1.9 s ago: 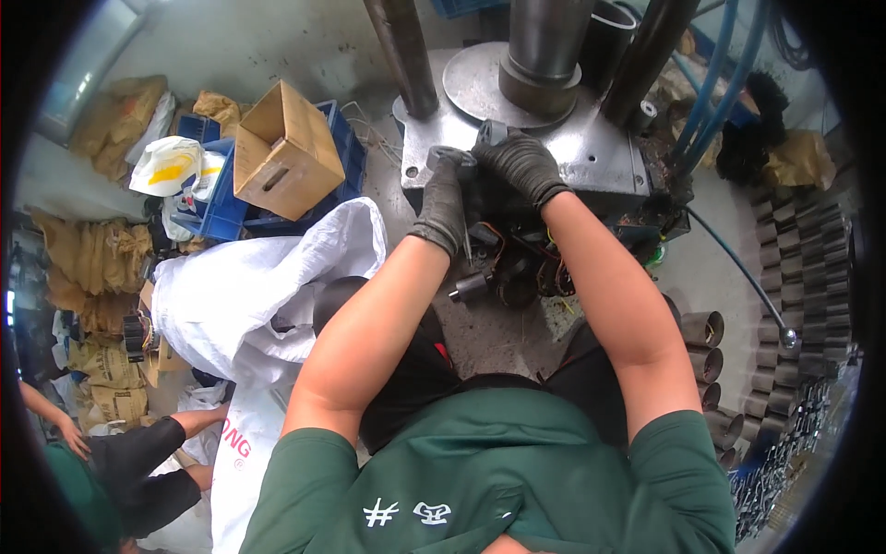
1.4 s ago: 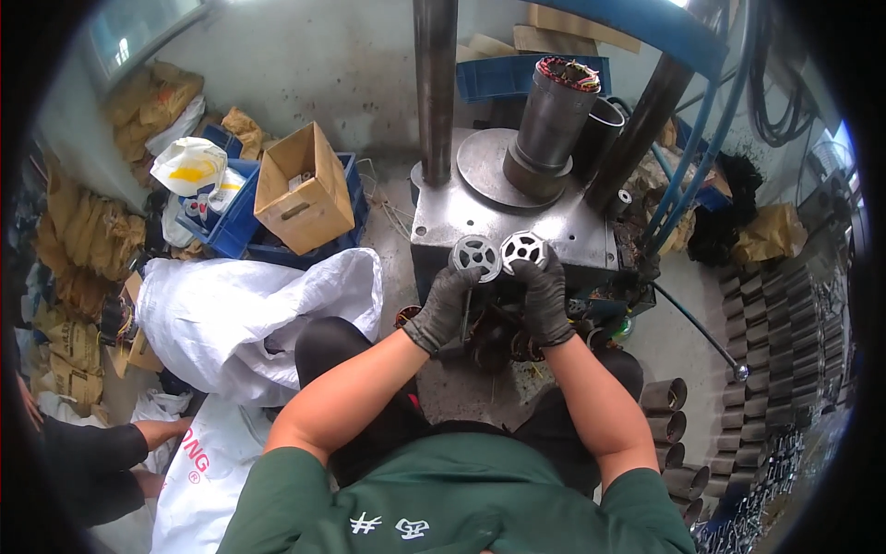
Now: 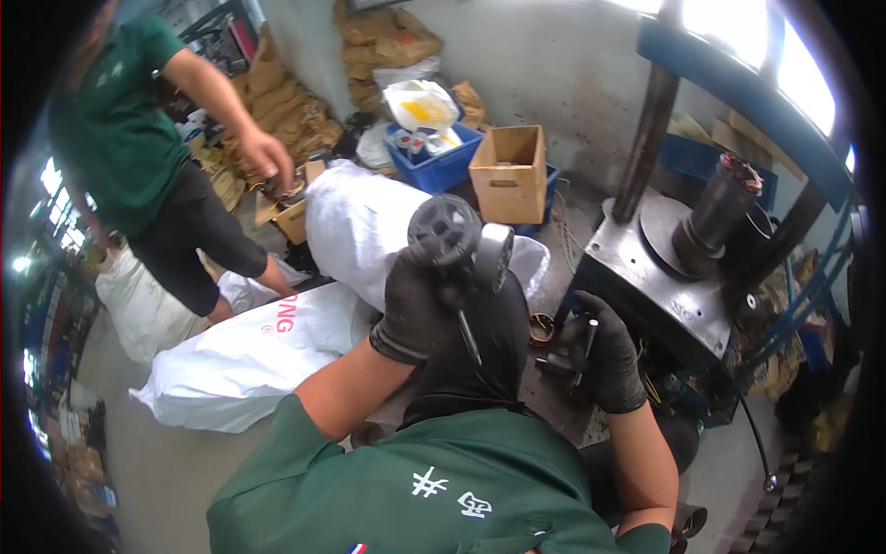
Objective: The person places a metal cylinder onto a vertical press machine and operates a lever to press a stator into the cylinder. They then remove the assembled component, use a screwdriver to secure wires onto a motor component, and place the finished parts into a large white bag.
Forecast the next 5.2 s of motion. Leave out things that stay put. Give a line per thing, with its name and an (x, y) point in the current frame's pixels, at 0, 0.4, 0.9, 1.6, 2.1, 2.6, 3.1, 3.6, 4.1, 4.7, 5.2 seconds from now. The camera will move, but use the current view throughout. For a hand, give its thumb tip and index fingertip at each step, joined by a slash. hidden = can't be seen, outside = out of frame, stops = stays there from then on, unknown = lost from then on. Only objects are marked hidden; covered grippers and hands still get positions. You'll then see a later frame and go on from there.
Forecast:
round gray motor end cap: (443, 230) (274, 189) (217, 188) hidden hidden hidden hidden hidden hidden hidden hidden
round gray motor end cap: (491, 258) (318, 188) (256, 181) hidden hidden hidden hidden hidden hidden hidden hidden
pointed steel punch: (467, 332) (336, 246) (277, 221) (225, 235) (573, 335) (557, 276) (596, 321) (586, 366) (589, 355) (593, 335) hidden
thin steel rod tool: (587, 346) hidden hidden hidden (601, 358) (609, 384) (633, 386) (639, 391) (634, 394) hidden hidden
left hand: (434, 241)/(460, 239) (268, 198)/(287, 191) (216, 178)/(229, 189) (166, 196)/(187, 196) (578, 279)/(593, 282) (549, 249)/(560, 244) (594, 300)/(614, 307) (598, 340)/(608, 341) (588, 355)/(586, 348) (596, 320)/(596, 321) (446, 187)/(450, 188)
right hand: (609, 316)/(577, 297) (618, 318)/(591, 304) (621, 317)/(594, 304) (606, 324)/(594, 306) (631, 324)/(608, 326) (614, 371)/(607, 367) (639, 380)/(632, 373) (645, 384)/(641, 375) (636, 389)/(634, 379) (607, 377)/(620, 346) (636, 394)/(628, 389)

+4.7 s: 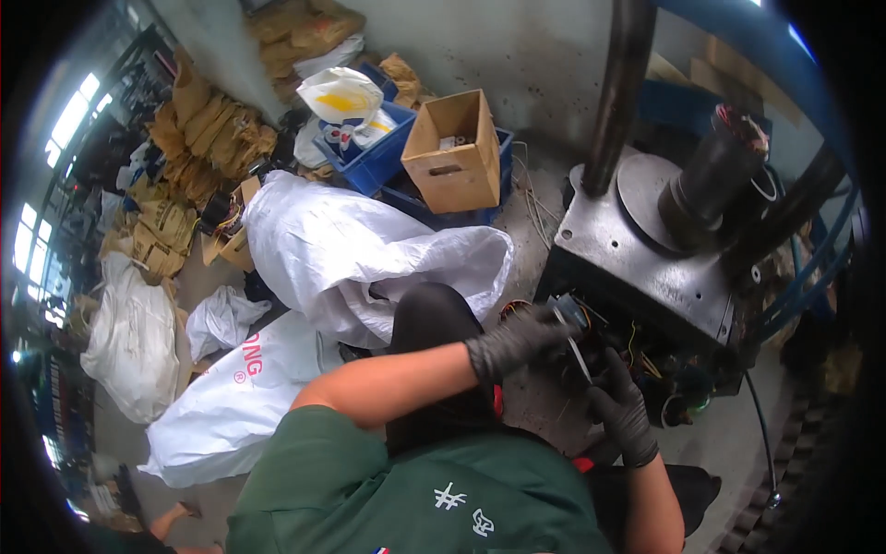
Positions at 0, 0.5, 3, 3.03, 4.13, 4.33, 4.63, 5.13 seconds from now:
shiny steel cylinder: hidden hidden hidden hidden hidden (404, 395) (443, 277) (600, 209)
blue press lever with ball knob: (766, 432) (766, 432) (766, 432) (766, 432) (800, 370) (794, 367) (791, 369) (784, 367)
left hand: (575, 331)/(576, 327) (383, 181)/(388, 181) (474, 204)/(482, 197) (489, 200)/(498, 192) (414, 395)/(400, 383) (409, 395)/(397, 377) (417, 291)/(403, 263) (577, 217)/(562, 199)
right hand: (595, 392)/(608, 350) (630, 399)/(622, 392) (653, 432)/(667, 409) (677, 446)/(691, 425) unknown

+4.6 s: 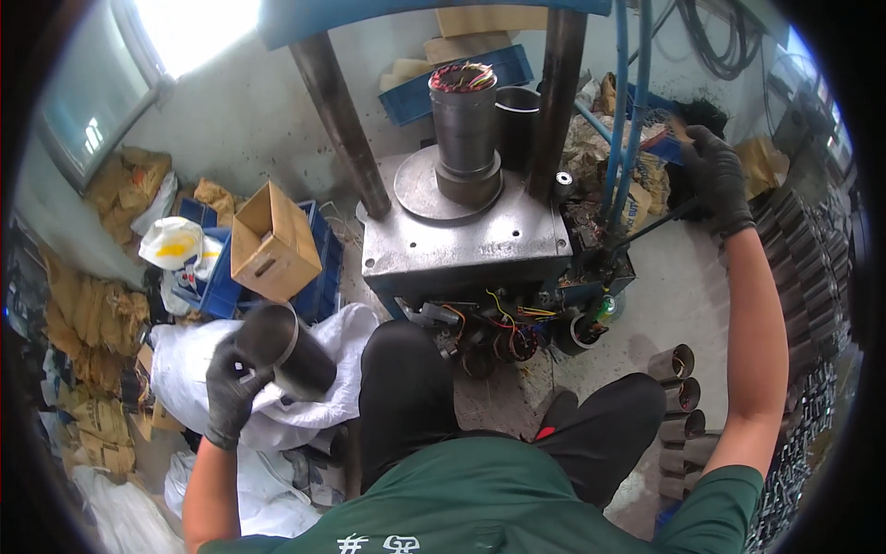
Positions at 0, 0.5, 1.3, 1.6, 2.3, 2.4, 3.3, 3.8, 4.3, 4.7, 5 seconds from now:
shiny steel cylinder: (287, 352) (379, 228) (389, 218) stops
blue press lever with ball knob: (662, 222) (654, 225) (652, 279) (646, 274) (644, 275) (644, 275) (676, 289) stops
left hand: (277, 372)/(258, 357) (369, 245)/(349, 239) (469, 107)/(462, 96) (462, 101)/(456, 93) (464, 94)/(462, 90) (458, 96)/(456, 91) (505, 206)/(480, 169) (516, 211)/(492, 171) (522, 207)/(501, 167) (477, 222)/(459, 176) (403, 229)/(380, 202)
right hand: (687, 143)/(690, 128) (687, 151)/(686, 140) (686, 290)/(690, 274) (676, 286)/(679, 268) (675, 285)/(678, 266) (673, 287)/(677, 269) (589, 210)/(579, 157) (459, 99)/(470, 52) (466, 100)/(472, 61) (508, 100)/(502, 66) (669, 296)/(671, 280)

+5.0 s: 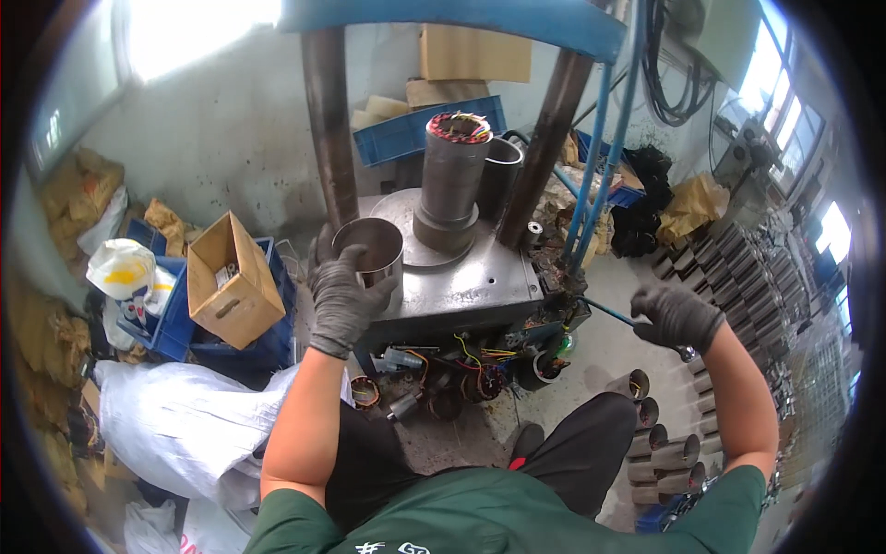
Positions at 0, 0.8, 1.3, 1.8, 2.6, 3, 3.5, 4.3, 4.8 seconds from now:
shiny steel cylinder: (371, 260) (413, 90) (445, 93) (447, 97) (444, 96) (445, 98) (443, 104) (454, 122) (454, 101)
blue press lever with ball knob: (630, 323) (593, 311) (590, 310) (593, 311) (596, 312) (597, 312) (615, 322) stops
left hand: (382, 276)/(361, 247) (388, 75)/(374, 85) (453, 57)/(429, 63) (458, 67)/(422, 70) (454, 68)/(423, 68) (457, 72)/(422, 58) (474, 152)/(418, 111) (477, 154)/(432, 116) (465, 161)/(424, 130)
right hand: (635, 328)/(635, 314) (629, 347)/(625, 327) stops

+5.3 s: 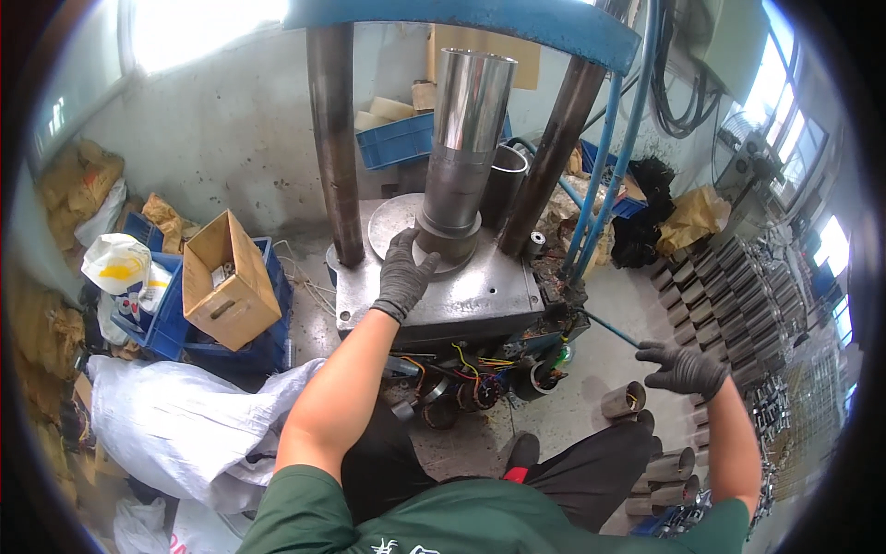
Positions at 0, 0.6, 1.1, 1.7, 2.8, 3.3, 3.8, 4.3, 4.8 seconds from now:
blue press lever with ball knob: (619, 334) (607, 352) (612, 355) (620, 351) (620, 345) (617, 340) (630, 317) (616, 340) (637, 317)
left hand: (436, 257)/(415, 229) (444, 257)/(424, 219) stops
right hand: (646, 387)/(641, 360) (630, 419)/(624, 415) (634, 418)/(628, 416) (643, 407)/(633, 401) (650, 398)/(636, 394) (653, 382)/(645, 372) (683, 292)/(680, 277) (649, 391)/(636, 381) (694, 283)/(689, 271)

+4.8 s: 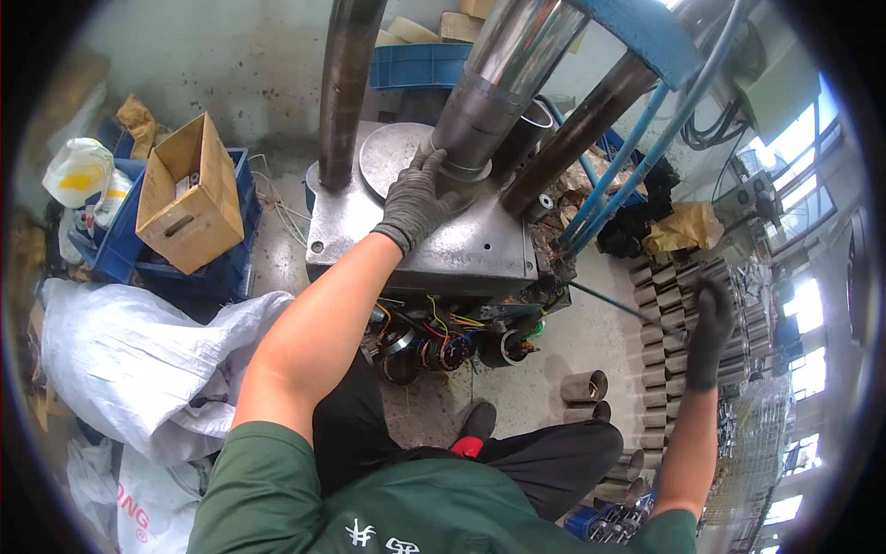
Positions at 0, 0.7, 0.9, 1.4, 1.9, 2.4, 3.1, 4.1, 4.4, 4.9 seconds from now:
blue press lever with ball knob: (627, 310) (600, 340) (601, 329) (600, 336) stops
right hand: (700, 297)/(698, 283) (617, 410)/(609, 401) (629, 394)/(618, 377) (619, 401)/(612, 388) (619, 402)/(612, 395) (609, 412)/(606, 405) (609, 410)/(609, 405) (627, 394)/(618, 385) stops

